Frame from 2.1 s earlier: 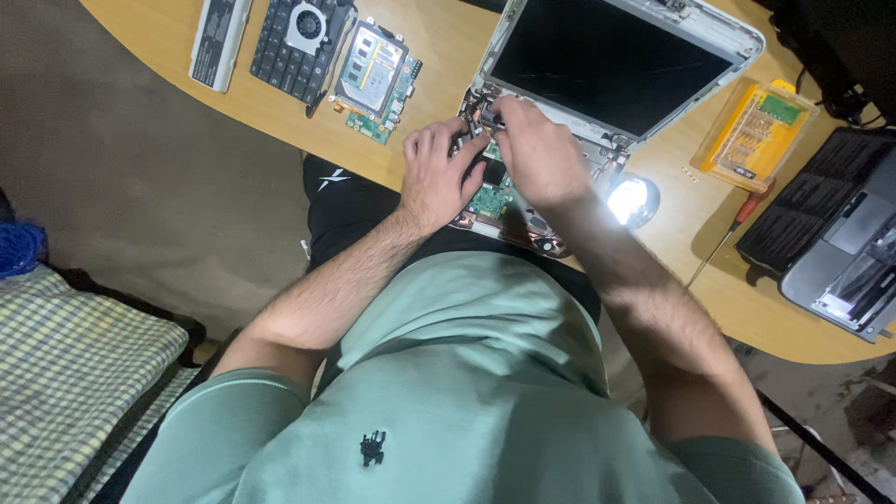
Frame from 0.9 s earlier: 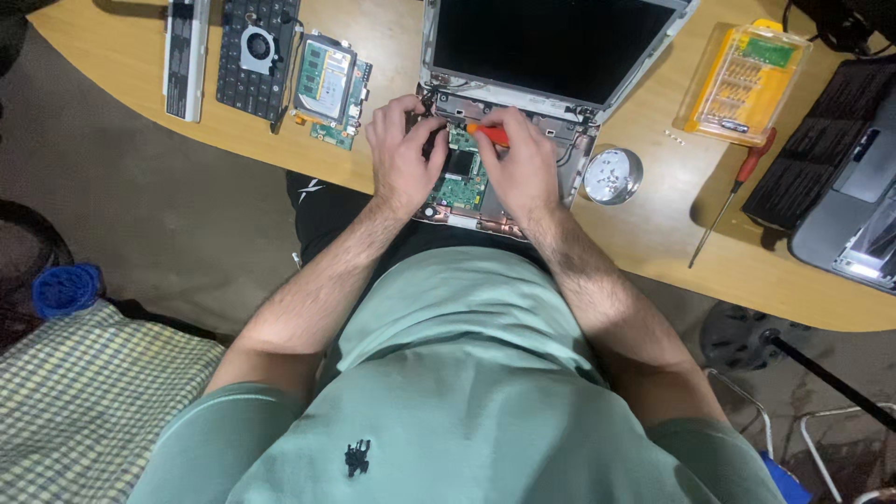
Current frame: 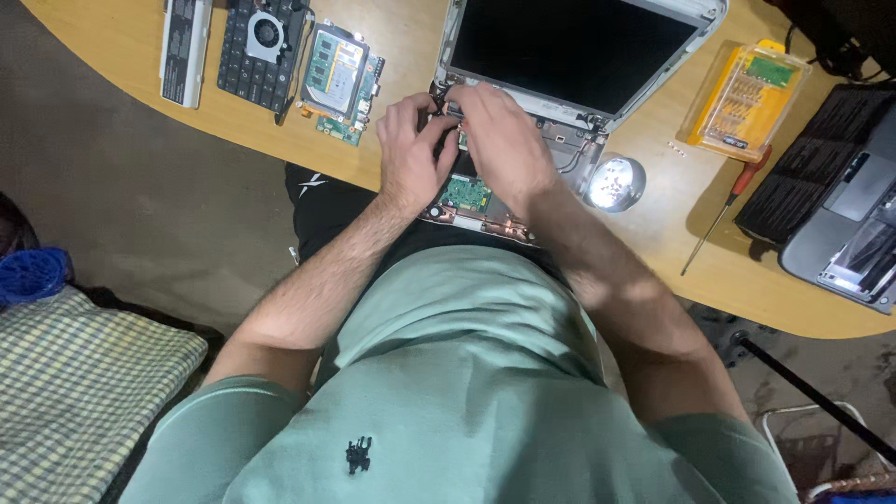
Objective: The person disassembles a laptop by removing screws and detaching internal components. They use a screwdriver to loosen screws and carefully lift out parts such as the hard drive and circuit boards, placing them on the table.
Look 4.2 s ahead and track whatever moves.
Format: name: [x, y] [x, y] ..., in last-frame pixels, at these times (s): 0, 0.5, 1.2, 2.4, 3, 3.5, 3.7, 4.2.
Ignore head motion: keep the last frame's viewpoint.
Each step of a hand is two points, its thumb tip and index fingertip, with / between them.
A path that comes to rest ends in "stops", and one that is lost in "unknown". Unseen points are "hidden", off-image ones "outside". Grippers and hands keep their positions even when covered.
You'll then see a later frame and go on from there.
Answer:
orange-handled screwdriver: [482, 131] [476, 125] [492, 136] [479, 118] [485, 116] [521, 128] [524, 136] [534, 170]
left hand: [450, 131]/[453, 120] [452, 133]/[452, 120] [449, 132]/[451, 121] [436, 144]/[437, 128] [433, 143]/[433, 124] [469, 152]/[463, 129] [474, 153]/[471, 145] [496, 159]/[495, 161]
right hand: [475, 125]/[451, 95] [471, 129]/[477, 103] [484, 140]/[487, 116] [471, 130]/[481, 99] [477, 125]/[489, 96] [510, 133]/[529, 115] [512, 140]/[531, 122] [514, 177]/[514, 157]

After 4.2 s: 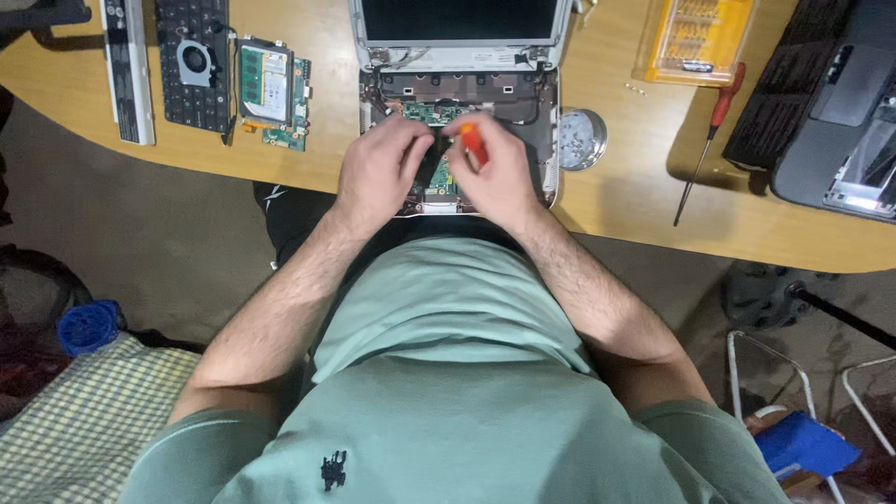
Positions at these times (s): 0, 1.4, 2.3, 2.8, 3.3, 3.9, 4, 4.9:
orange-handled screwdriver: [472, 141] [599, 145] [539, 189] [505, 179] [460, 194] [465, 194] [464, 196] [451, 192]
opened silver laptop: [459, 87] [459, 87] [434, 109] [430, 112] [422, 111] stops
left hand: [430, 137]/[430, 140] [349, 169]/[351, 159] [351, 188]/[344, 164] [370, 209]/[354, 180] [403, 227]/[402, 175] [413, 226]/[410, 177] stops
right hand: [454, 152]/[446, 132] [582, 152]/[593, 151] [517, 192]/[533, 189] [484, 179]/[483, 189] [452, 199]/[451, 187] [459, 194]/[454, 186] [457, 198]/[452, 189] [433, 196]/[450, 170]

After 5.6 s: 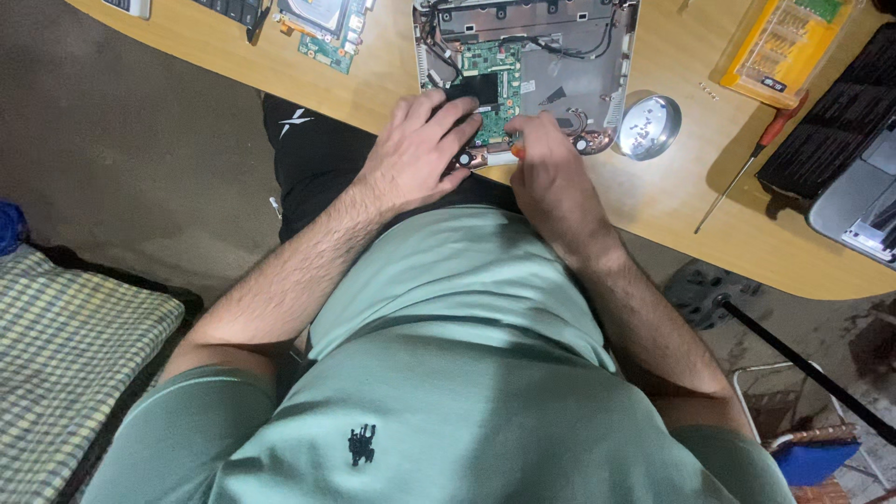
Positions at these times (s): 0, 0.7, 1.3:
left hand: [468, 172]/[475, 115] [481, 168]/[493, 144] [481, 167]/[493, 144]
right hand: [532, 161]/[507, 129] [515, 143]/[512, 118] [499, 147]/[518, 113]

